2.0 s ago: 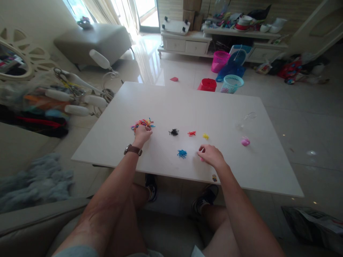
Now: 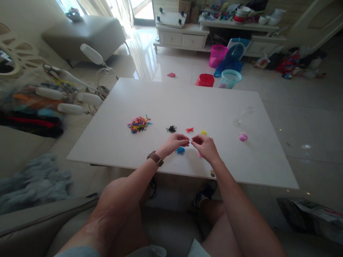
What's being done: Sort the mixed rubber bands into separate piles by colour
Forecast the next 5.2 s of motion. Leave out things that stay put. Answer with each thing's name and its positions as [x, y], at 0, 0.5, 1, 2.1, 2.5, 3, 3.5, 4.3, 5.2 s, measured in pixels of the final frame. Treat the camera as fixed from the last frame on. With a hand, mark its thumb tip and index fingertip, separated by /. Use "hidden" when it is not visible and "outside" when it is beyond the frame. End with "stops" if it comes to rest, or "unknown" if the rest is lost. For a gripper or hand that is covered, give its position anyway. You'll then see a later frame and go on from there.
small bunch of pink and red rubber bands: [188, 141] [187, 142] [186, 143] [189, 144] [188, 144] [185, 143] [174, 135] [171, 133] hidden
left hand: [191, 141]/[189, 141] [190, 142]/[188, 141] [190, 142]/[187, 142] [192, 142]/[189, 143] [193, 145]/[189, 143] [191, 143]/[185, 142] [179, 135]/[175, 135] [175, 135]/[173, 133] [169, 128]/[170, 127]
right hand: [192, 142]/[191, 141] [199, 141]/[198, 143] [204, 151]/[206, 151] [190, 145]/[190, 145] [191, 145]/[189, 145] [195, 141]/[193, 141] [188, 132]/[187, 133] [173, 132]/[173, 133] [189, 131]/[190, 131]

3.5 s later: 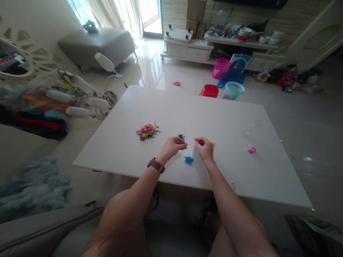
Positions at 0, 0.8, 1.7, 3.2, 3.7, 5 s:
left hand: [190, 145]/[186, 145] [186, 145]/[183, 142] [179, 137]/[179, 135] [161, 143]/[154, 138] [161, 137]/[151, 132] [178, 135]/[177, 135]
right hand: [197, 142]/[196, 142] [184, 142]/[184, 142] [198, 140]/[199, 141] [201, 145]/[200, 145] [204, 147]/[203, 147] [200, 148]/[199, 149]

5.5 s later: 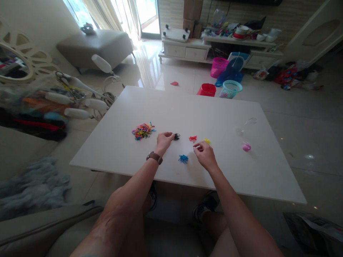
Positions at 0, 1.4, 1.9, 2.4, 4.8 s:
left hand: [176, 135]/[173, 134] [188, 164]/[193, 164] [175, 153]/[179, 152] [159, 140]/[162, 139] [172, 145]/[175, 146]
right hand: [195, 147]/[194, 148] [172, 154]/[168, 152] [155, 133]/[154, 133] [167, 133]/[168, 135] unknown

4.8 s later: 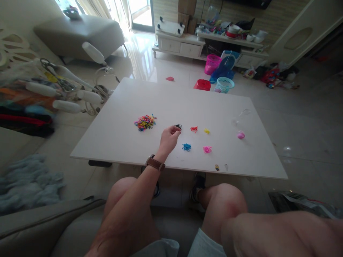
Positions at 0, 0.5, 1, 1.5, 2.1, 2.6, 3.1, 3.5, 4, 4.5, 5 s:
handful of mixed-colour rubber bands: hidden hidden hidden hidden hidden hidden hidden hidden [141, 120] [184, 127] [194, 134]
left hand: [179, 132]/[181, 132] [179, 132]/[181, 133] [180, 132]/[182, 132] [150, 115]/[152, 114] [148, 122]/[147, 120] [143, 118]/[141, 119] [143, 117]/[138, 119] [142, 117]/[139, 119] [142, 116]/[142, 113] [179, 121]/[184, 118] [195, 133]/[198, 127]

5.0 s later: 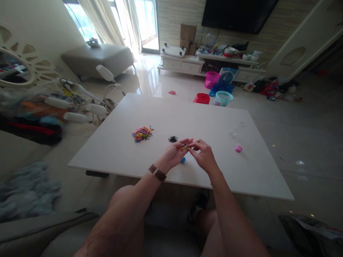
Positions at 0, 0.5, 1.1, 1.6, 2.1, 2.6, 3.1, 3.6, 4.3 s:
handful of mixed-colour rubber bands: [185, 147] [181, 146] [179, 142] [178, 140] [179, 143] [179, 153] [180, 154] [182, 148] [182, 149]
yellow rubber band: hidden [185, 144] [202, 142] [205, 144] hidden hidden hidden hidden hidden
left hand: [185, 146]/[189, 140] [183, 144]/[184, 140] [181, 140]/[180, 137] [178, 140]/[178, 137] [181, 143]/[181, 141] [180, 155]/[181, 153] [180, 156]/[181, 156] [182, 144]/[184, 146] [184, 147]/[187, 145]
right hand: [189, 148]/[187, 147] [186, 143]/[184, 144] [201, 141]/[202, 142] [207, 142]/[207, 142] [209, 140]/[209, 141] [204, 141]/[203, 142] [202, 142]/[201, 143] [188, 146]/[188, 148] [187, 148]/[185, 149]

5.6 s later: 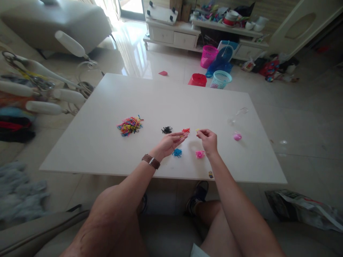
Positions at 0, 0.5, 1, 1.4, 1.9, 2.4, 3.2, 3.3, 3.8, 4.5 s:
handful of mixed-colour rubber bands: [180, 138] [181, 141] [180, 143] [166, 132] [168, 131] [180, 140] [181, 142] [180, 141] [187, 146] hidden
left hand: [181, 138]/[184, 134] [187, 137]/[184, 139] [185, 139]/[185, 140] [169, 129]/[167, 128] [166, 129]/[169, 125] [184, 140]/[189, 135] [180, 135]/[183, 138] [178, 135]/[182, 138] [190, 140]/[192, 142] [205, 145]/[210, 145]
right hand: [197, 131]/[198, 132] [184, 140]/[183, 139] [185, 140]/[186, 141] [186, 138]/[187, 135] [189, 137]/[189, 137] [184, 141]/[182, 140] [202, 131]/[202, 132] [203, 131]/[202, 131] [208, 128]/[207, 127] [207, 128]/[206, 129]

